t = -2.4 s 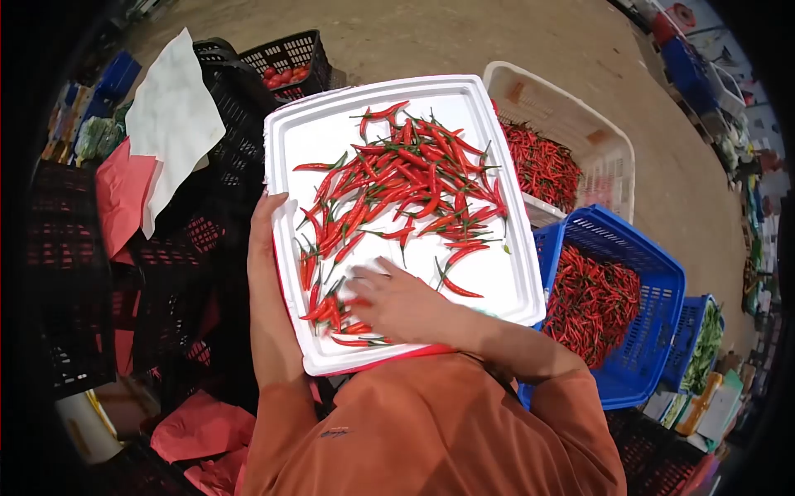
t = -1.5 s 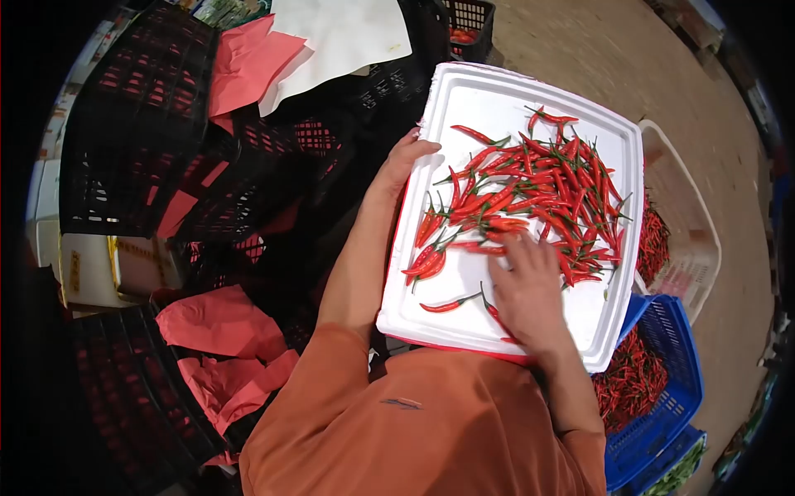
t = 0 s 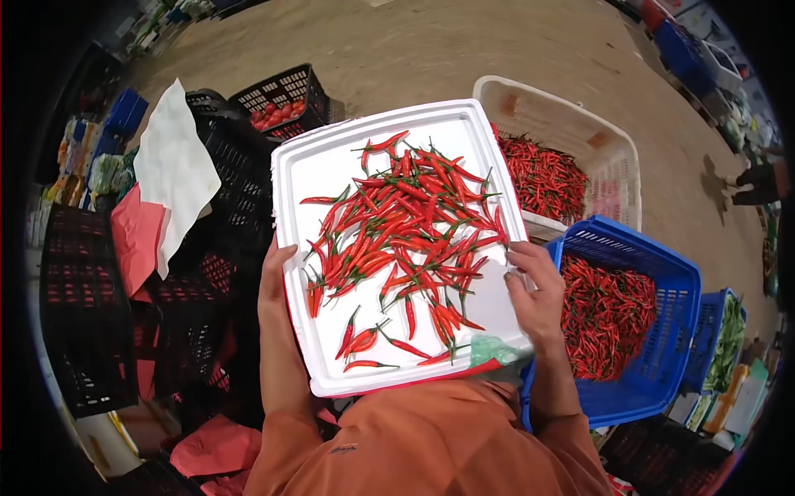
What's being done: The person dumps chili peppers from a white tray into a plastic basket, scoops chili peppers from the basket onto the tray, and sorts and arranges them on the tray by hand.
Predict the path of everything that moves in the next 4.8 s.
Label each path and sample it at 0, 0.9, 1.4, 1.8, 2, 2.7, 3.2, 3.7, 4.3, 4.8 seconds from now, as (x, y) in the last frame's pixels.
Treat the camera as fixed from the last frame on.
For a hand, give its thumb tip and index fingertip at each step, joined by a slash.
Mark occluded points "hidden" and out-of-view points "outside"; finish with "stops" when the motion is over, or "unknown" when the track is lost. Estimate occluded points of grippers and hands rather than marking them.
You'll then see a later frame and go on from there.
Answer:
white foam tray with red tape: (400, 246) (492, 234) (554, 201) (530, 212) (488, 122) (459, 158) (476, 164) stops
batch of red chili peppers: (404, 226) (502, 208) (512, 128) hidden hidden hidden hidden hidden hidden hidden
left hand: (295, 249)/(301, 218) (377, 189)/(402, 176) (461, 141)/(471, 145) (428, 162)/(444, 164) (390, 118)/(393, 103) (407, 178)/(401, 165) (596, 303)/(589, 295) (557, 284)/(543, 252) (560, 282)/(547, 257) (558, 286)/(551, 259)
right hand: (512, 276)/(514, 255) (636, 316)/(610, 291) (667, 213)/(649, 213) (644, 255)/(636, 236) (589, 272)/(594, 261) (551, 331)/(554, 335) (548, 322)/(546, 326) (545, 313)/(547, 318) (547, 310)/(542, 311) (550, 307)/(544, 310)

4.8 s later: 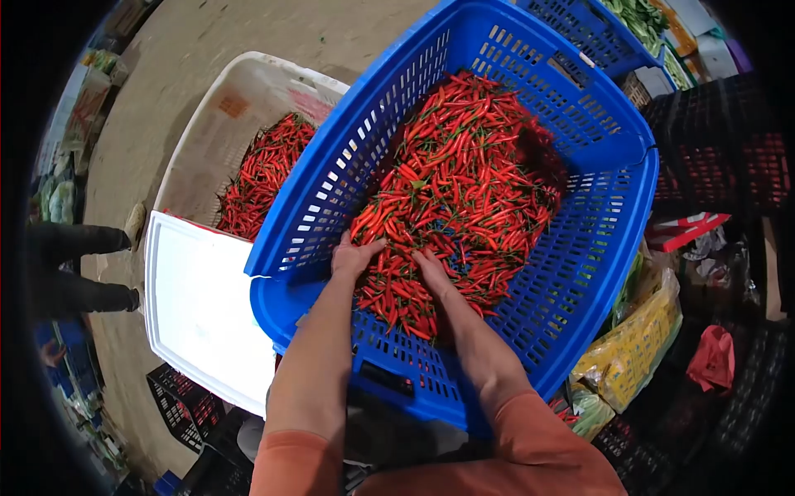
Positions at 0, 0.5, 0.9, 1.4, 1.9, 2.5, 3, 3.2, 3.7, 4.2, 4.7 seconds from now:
batch of red chili peppers: (393, 280) (393, 279) (397, 277) (406, 266) (451, 283) (396, 290) (158, 353) (183, 344) (193, 334) (192, 337) (215, 311)
left hand: (381, 242)/(349, 231) (395, 246)/(358, 235) (397, 247)/(376, 237) (411, 256)/(379, 230) (457, 278)/(425, 232) (373, 357)/(322, 242) (133, 367)/(134, 335) (158, 356)/(163, 335) (185, 366)/(170, 360) (199, 369)/(181, 361) (206, 379)/(214, 370)
right hand: (413, 251)/(422, 247) (410, 252)/(407, 244) (422, 256)/(413, 245) (427, 252)/(422, 241) (479, 252)/(462, 243) (457, 219)/(422, 216) (144, 302)/(147, 297) (171, 310)/(173, 308) (188, 303)/(195, 279) (169, 303)/(176, 271) (249, 295)/(243, 281)

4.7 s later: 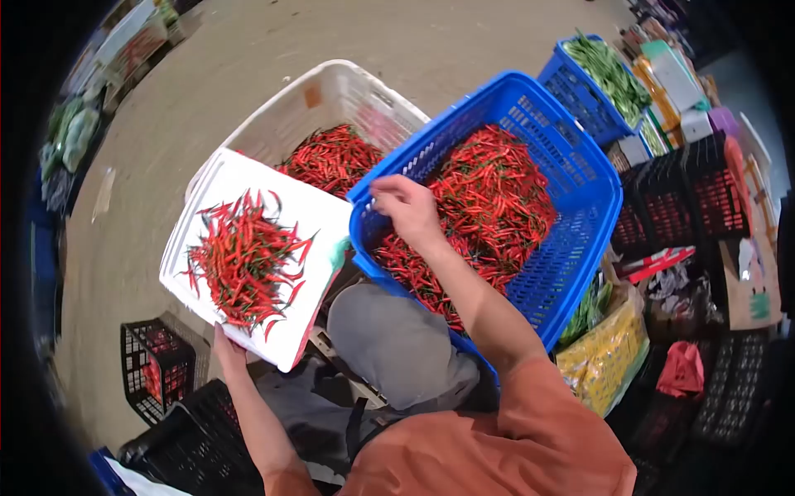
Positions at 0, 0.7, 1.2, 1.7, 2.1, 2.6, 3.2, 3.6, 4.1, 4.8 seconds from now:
white foam tray with red tape: (255, 257) (246, 258) (247, 255) (246, 254) (241, 268) stops
batch of red chili peppers: (245, 260) (237, 263) (240, 261) (241, 254) (235, 269) stops
single red chili pepper: hidden hidden (491, 197) (565, 349) hidden hidden hidden hidden hidden hidden
left hand: (215, 321)/(224, 317) (220, 323)/(234, 316) (225, 315)/(239, 307) (221, 310)/(234, 307) (218, 323)/(232, 317) unknown
right hand: (379, 193)/(372, 186) (485, 181)/(487, 181) (490, 192)/(488, 197) (572, 357)/(571, 361) (542, 410)/(542, 411) (537, 290)/(534, 281) (449, 262)/(450, 262) (448, 261)/(449, 261) (473, 245)/(473, 241) (446, 249)/(451, 247)

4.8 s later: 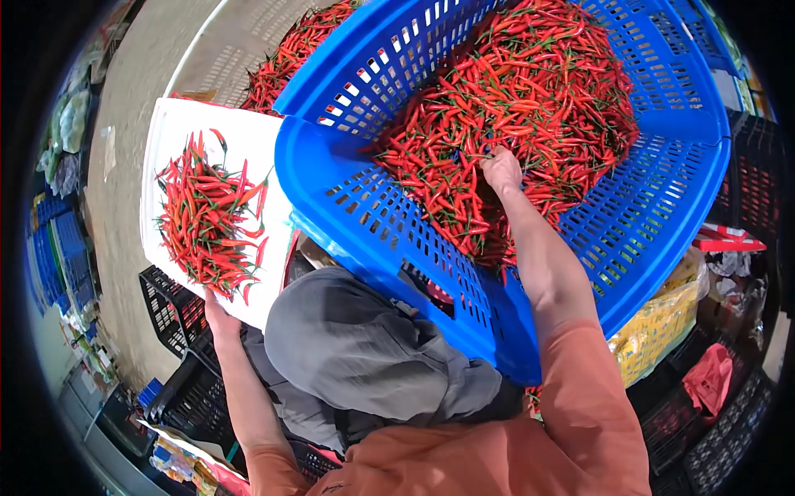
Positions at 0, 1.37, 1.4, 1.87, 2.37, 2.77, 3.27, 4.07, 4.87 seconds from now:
right hand: (483, 160)/(491, 157) (488, 193)/(497, 190) (472, 201)/(483, 196) (517, 200)/(528, 194) (472, 170)/(477, 164) (503, 192)/(509, 190) (536, 190)/(539, 193) (472, 191)/(470, 190) (525, 173)/(539, 166)

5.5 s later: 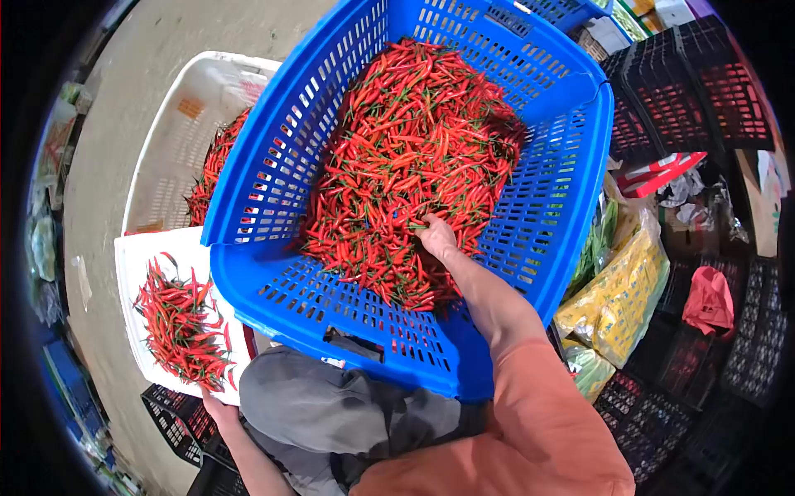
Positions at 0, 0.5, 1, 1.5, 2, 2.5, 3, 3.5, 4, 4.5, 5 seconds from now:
batch of red chili peppers: (180, 326) (181, 322) (181, 321) (183, 322) (185, 322) (179, 329) (175, 333) (151, 359) (167, 347) (158, 355) (177, 342)
green chili stem: (419, 223) (405, 218) (513, 266) hidden hidden hidden hidden hidden hidden hidden hidden
left hand: (200, 379)/(207, 366) (201, 380)/(210, 367) (203, 379)/(210, 368) (205, 378)/(211, 367) (203, 381)/(209, 371) (195, 379)/(202, 368) (173, 375)/(187, 365) (174, 373)/(184, 364) (175, 377)/(186, 370) stops
right hand: (414, 230)/(424, 219) (407, 225)/(415, 229) (519, 286)/(512, 303) (526, 392)/(532, 386) (503, 404)/(508, 401) (158, 358)/(152, 340) (210, 387)/(183, 378) (177, 380)/(163, 371) (203, 365)/(185, 359) (173, 352)/(162, 344) (186, 318)/(169, 310)

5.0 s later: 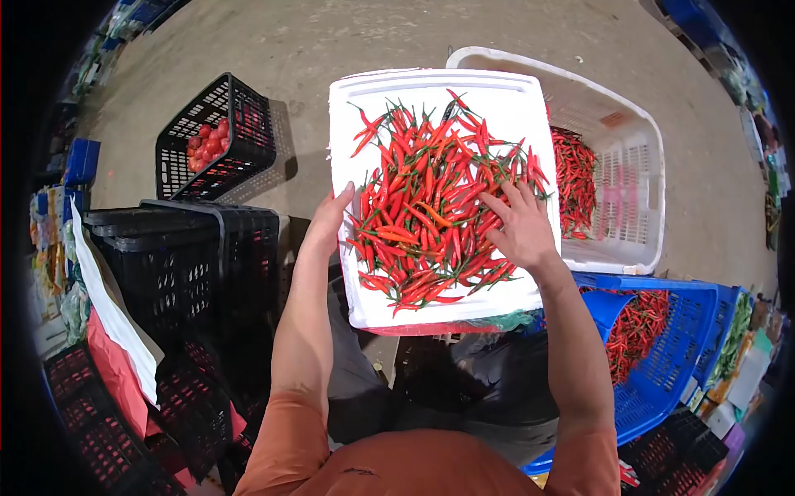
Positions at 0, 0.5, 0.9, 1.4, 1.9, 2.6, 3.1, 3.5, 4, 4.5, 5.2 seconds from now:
right hand: (495, 234)/(488, 196) (483, 298)/(485, 255) (460, 269)/(466, 245) (469, 235)/(464, 225) (471, 240)/(466, 233) (555, 481)/(557, 479) (527, 486)/(525, 483) (513, 279)/(517, 255) (395, 253)/(384, 217) (419, 228)/(432, 187) (399, 157)/(398, 130)

